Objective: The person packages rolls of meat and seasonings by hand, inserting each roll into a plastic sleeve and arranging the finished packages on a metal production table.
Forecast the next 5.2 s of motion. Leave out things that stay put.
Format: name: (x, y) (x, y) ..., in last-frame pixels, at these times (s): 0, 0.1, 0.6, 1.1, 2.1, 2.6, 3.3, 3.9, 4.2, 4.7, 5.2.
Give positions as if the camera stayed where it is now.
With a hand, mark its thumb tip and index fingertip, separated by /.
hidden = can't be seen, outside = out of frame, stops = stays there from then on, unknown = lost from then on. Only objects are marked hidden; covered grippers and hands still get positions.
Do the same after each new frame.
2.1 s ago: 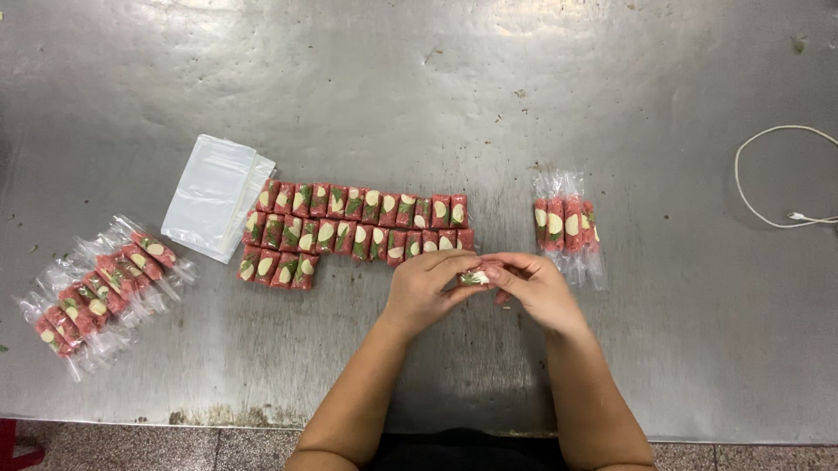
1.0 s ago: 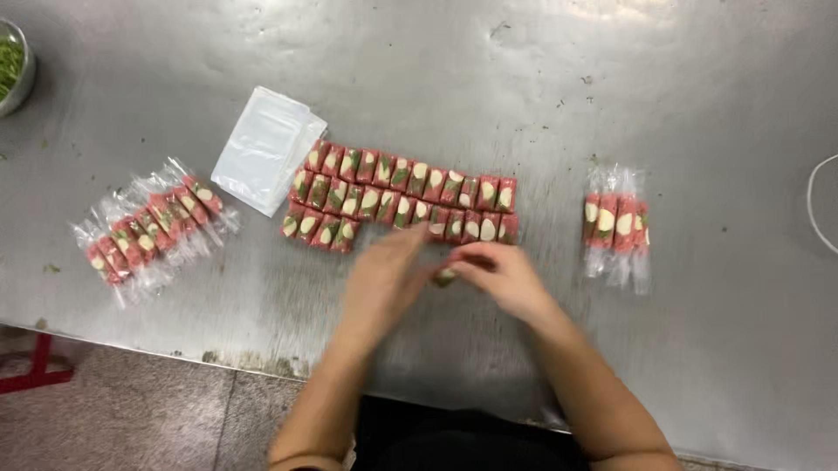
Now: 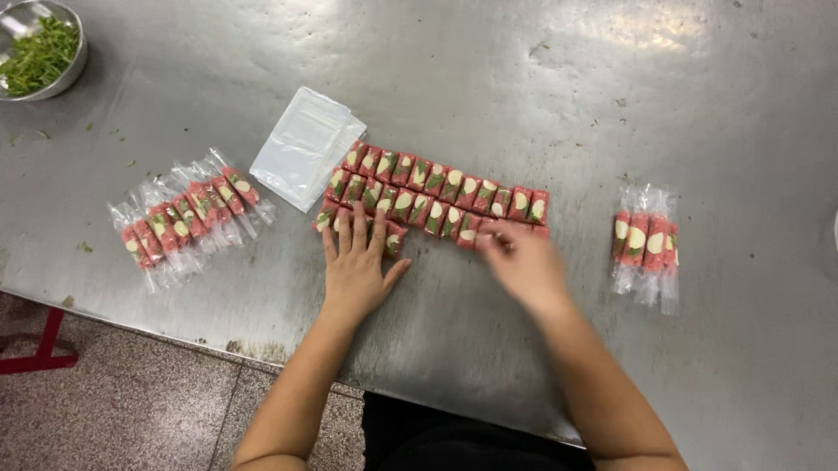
plastic-wrapped meat roll with garlic and herbs: (655, 243) (655, 243) (655, 243) (642, 249) (561, 279) (554, 283) (560, 284) (550, 288) (542, 291) (530, 307) (538, 304)
left hand: (406, 260)/(376, 210) (406, 258)/(390, 212) (406, 235)/(390, 218) (448, 242)/(434, 221) (530, 254)/(520, 277) (523, 258)/(525, 281) (536, 261)/(521, 274) (540, 272)/(525, 285) (534, 263)/(532, 293) (533, 300)/(521, 308) (527, 329)/(557, 282)
right hand: (478, 240)/(485, 229) (556, 228)/(563, 221) (646, 252)/(670, 244) (635, 256)/(656, 261) (600, 271)/(574, 289) (589, 269)/(557, 308) (580, 278)/(556, 271) (543, 293)/(533, 279) (543, 302)/(534, 291) (529, 322)/(536, 268) (515, 311)/(511, 299)

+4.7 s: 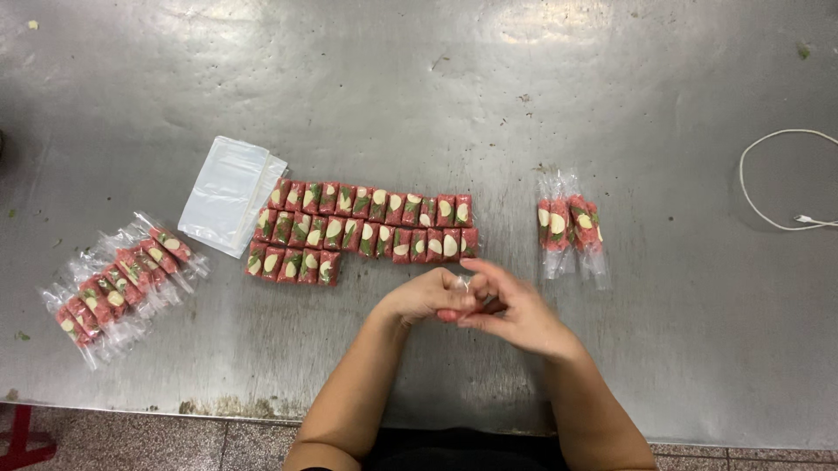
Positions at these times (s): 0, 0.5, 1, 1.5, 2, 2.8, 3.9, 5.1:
plastic-wrapped meat roll with garlic and herbs: (461, 306) (460, 304) (347, 286) (319, 271) (331, 271) (350, 271) stops
plastic-wrapped meat roll with garlic and herbs: (558, 224) (558, 224) (558, 224) (558, 224) (551, 222) (463, 252) (479, 281) (479, 279)
left hand: (472, 298)/(465, 307) (457, 329)/(471, 279) (349, 301)/(326, 274) (338, 288)/(334, 266) (349, 279)/(340, 259) (459, 254)/(469, 246) (455, 269)/(444, 290) (458, 270)/(444, 284)
right hand: (463, 321)/(460, 268) (452, 313)/(448, 301) (353, 275)/(357, 266) (347, 265)/(341, 254) (525, 223)/(533, 221) (490, 272)/(510, 230) (510, 260)/(512, 288) (508, 262)/(484, 268)

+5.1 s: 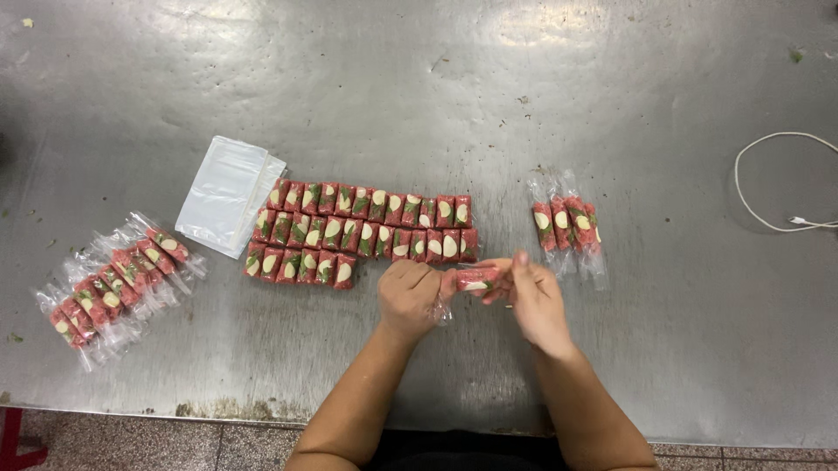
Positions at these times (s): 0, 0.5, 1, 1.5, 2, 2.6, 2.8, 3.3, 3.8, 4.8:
plastic-wrapped meat roll with garlic and herbs: (477, 279) (457, 284) (464, 317) (461, 290) (365, 277) (360, 277) (362, 273) (362, 273) hidden hidden
plastic-wrapped meat roll with garlic and herbs: (543, 225) (543, 225) (543, 225) (543, 225) (543, 225) (543, 225) (543, 225) (533, 230) (461, 251) (472, 287)
left hand: (455, 270)/(441, 284) (445, 256)/(457, 279) (468, 307)/(457, 321) (452, 313)/(458, 277) (352, 298)/(344, 277) (363, 292)/(354, 269) (362, 295)/(354, 268) (387, 297)/(379, 270) (440, 246)/(457, 233) (443, 269)/(438, 296)
right hand: (505, 262)/(481, 267) (470, 293)/(457, 278) (468, 332)/(462, 282) (453, 300)/(450, 290) (368, 271)/(374, 259) (379, 269)/(374, 258) (472, 231)/(477, 224) (532, 245)/(548, 245) (493, 273)/(516, 232) (505, 269)/(490, 291)

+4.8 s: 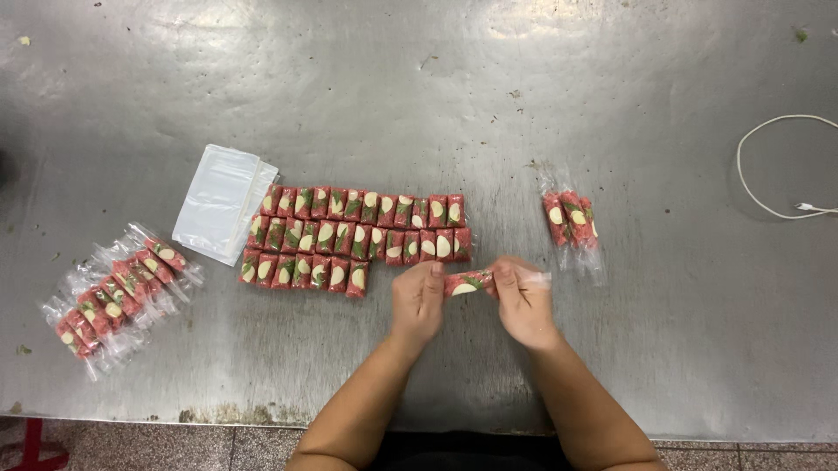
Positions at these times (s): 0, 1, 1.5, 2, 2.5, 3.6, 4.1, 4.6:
plastic-wrapped meat roll with garlic and herbs: (469, 283) (466, 293) (463, 284) (457, 300) (455, 307) (470, 279) (474, 282) (460, 300)
left hand: (439, 266)/(437, 293) (435, 270)/(439, 286) (437, 265)/(432, 282) (451, 271)/(445, 290) (455, 276)/(464, 301) (461, 286)/(460, 266) (459, 281)/(468, 286) (445, 270)/(454, 294)
right hand: (501, 264)/(489, 286) (491, 263)/(492, 315) (497, 265)/(469, 270) (468, 303)/(455, 291) (466, 319)/(460, 283) (470, 293)/(472, 263) (479, 292)/(471, 272) (474, 301)/(460, 293)

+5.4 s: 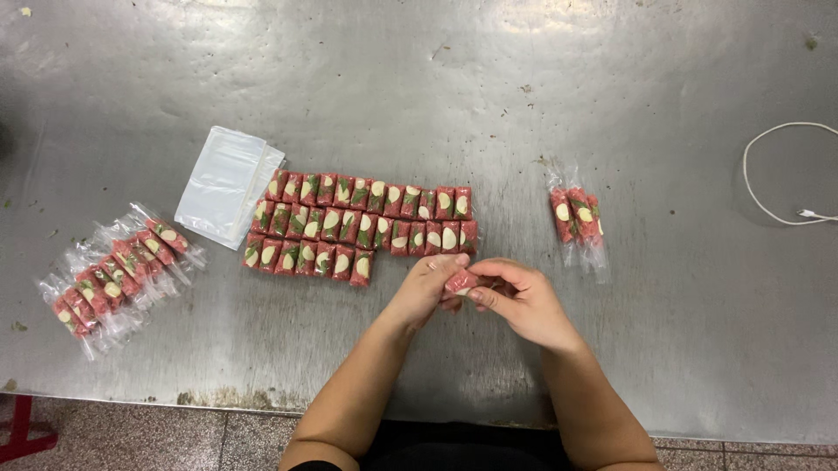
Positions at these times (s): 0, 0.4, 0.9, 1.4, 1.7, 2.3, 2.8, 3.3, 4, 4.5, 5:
plastic-wrapped meat roll with garlic and herbs: (461, 284) (472, 288) (480, 283) (479, 279) (470, 266) (471, 264) (474, 271) (461, 295) (472, 302) stops
left hand: (460, 255)/(465, 285) (473, 264)/(481, 260) (486, 295)/(482, 263) (486, 286)/(483, 254) (478, 282)/(473, 248) (468, 279)/(470, 239) (460, 292)/(469, 256) (446, 301)/(455, 273) (453, 293)/(454, 283) (465, 321)/(467, 294) (469, 307)/(471, 297)
right hand: (476, 292)/(467, 271) (474, 299)/(466, 279) (486, 269)/(480, 273) (489, 263)/(474, 268) (493, 274)/(479, 267) (478, 280)/(479, 248) (494, 276)/(489, 249) (505, 297)/(499, 290) (503, 295)/(503, 285) (487, 295)/(493, 275) (479, 317)/(478, 299)

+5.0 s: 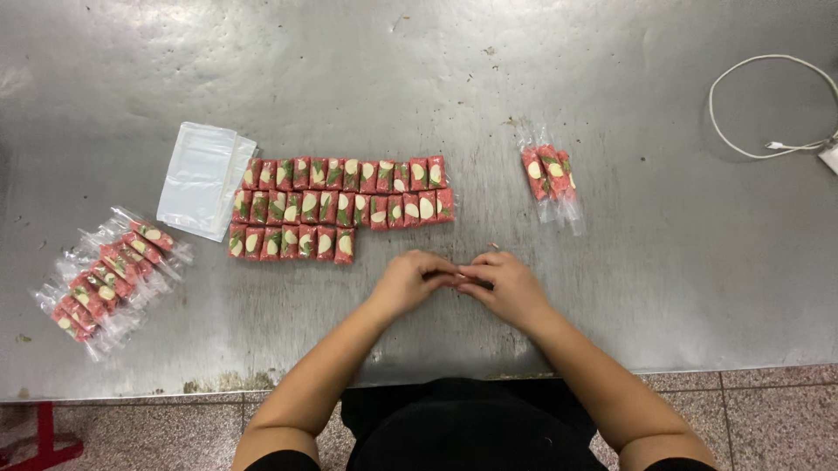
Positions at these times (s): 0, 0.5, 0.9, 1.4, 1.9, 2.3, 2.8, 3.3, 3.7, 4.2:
plastic-wrapped meat roll with garlic and herbs: (460, 276) (454, 269) (454, 269) (461, 272) (462, 264) (466, 261) (467, 250) (459, 241) (463, 250) (464, 252)
left hand: (453, 277)/(454, 267) (454, 262)/(450, 253) (452, 279)/(451, 259) (443, 274)/(444, 252) (436, 261)/(427, 249) (461, 263)/(464, 254) (467, 262)/(468, 226) (425, 227)/(427, 248) (428, 235)/(431, 254) (431, 232)/(431, 249)
right hand: (463, 286)/(461, 269) (456, 279)/(461, 265) (457, 285)/(461, 269) (482, 283)/(481, 271) (493, 264)/(516, 264) (530, 241)/(532, 242) (503, 221)/(480, 252) (493, 219)/(481, 248) (497, 224)/(478, 251) (465, 233)/(465, 244)

